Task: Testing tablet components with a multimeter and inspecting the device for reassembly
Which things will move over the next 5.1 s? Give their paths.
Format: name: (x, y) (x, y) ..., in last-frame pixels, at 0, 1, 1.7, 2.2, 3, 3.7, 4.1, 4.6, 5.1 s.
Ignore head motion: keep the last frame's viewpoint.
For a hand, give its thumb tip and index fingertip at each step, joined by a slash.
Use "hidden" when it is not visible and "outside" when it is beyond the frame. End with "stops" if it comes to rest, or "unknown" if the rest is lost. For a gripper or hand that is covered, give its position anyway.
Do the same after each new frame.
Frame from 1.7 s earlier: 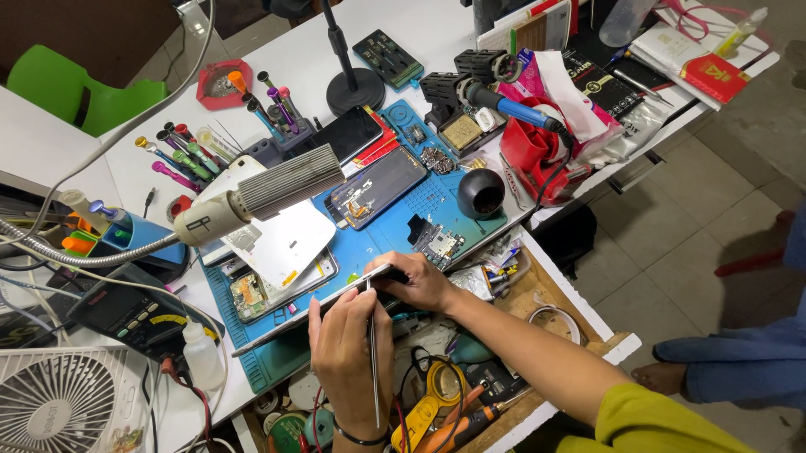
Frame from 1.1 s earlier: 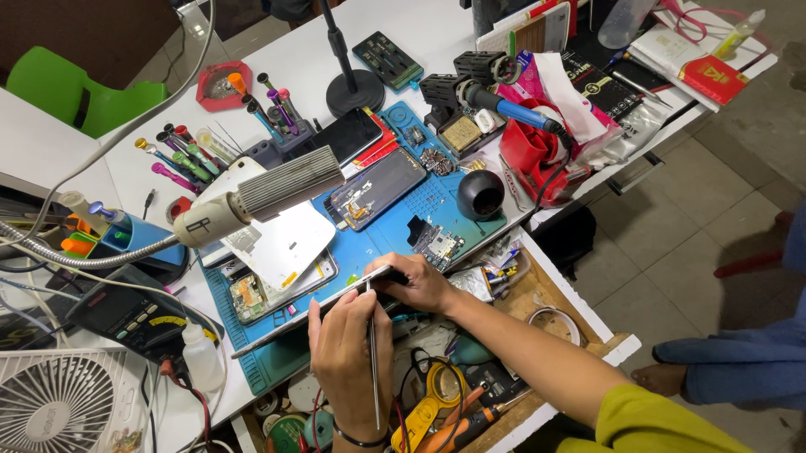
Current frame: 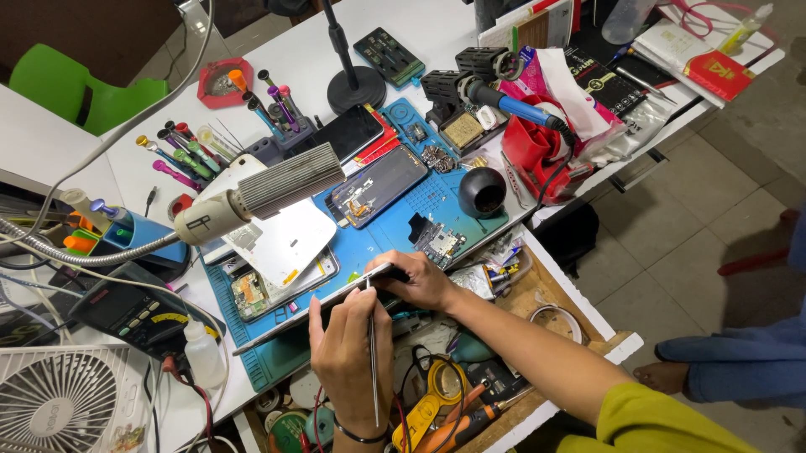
white tablet: (312, 308) (312, 311) (319, 317) (318, 316) (319, 313) (301, 318) (290, 315) (287, 312) (289, 307)
metal tweezers: (373, 352) (359, 366) (388, 368) (372, 373) (276, 431) (248, 430) (238, 419) (235, 422) (238, 415)
left hand: (378, 302)/(378, 297) (368, 321)/(360, 316) (393, 327)/(389, 333) (377, 346)/(369, 344) (241, 402)/(231, 381) (212, 394)/(216, 369) (208, 388)/(204, 364) (204, 388)/(202, 361) (206, 381)/(196, 354)
right hand: (378, 284)/(369, 268) (377, 284)/(369, 271) (376, 292)/(368, 281) (375, 292)/(366, 277) (375, 292)/(368, 280) (362, 288)/(353, 278) (352, 289)/(345, 277) (346, 283)/(339, 274) (345, 282)/(344, 262)

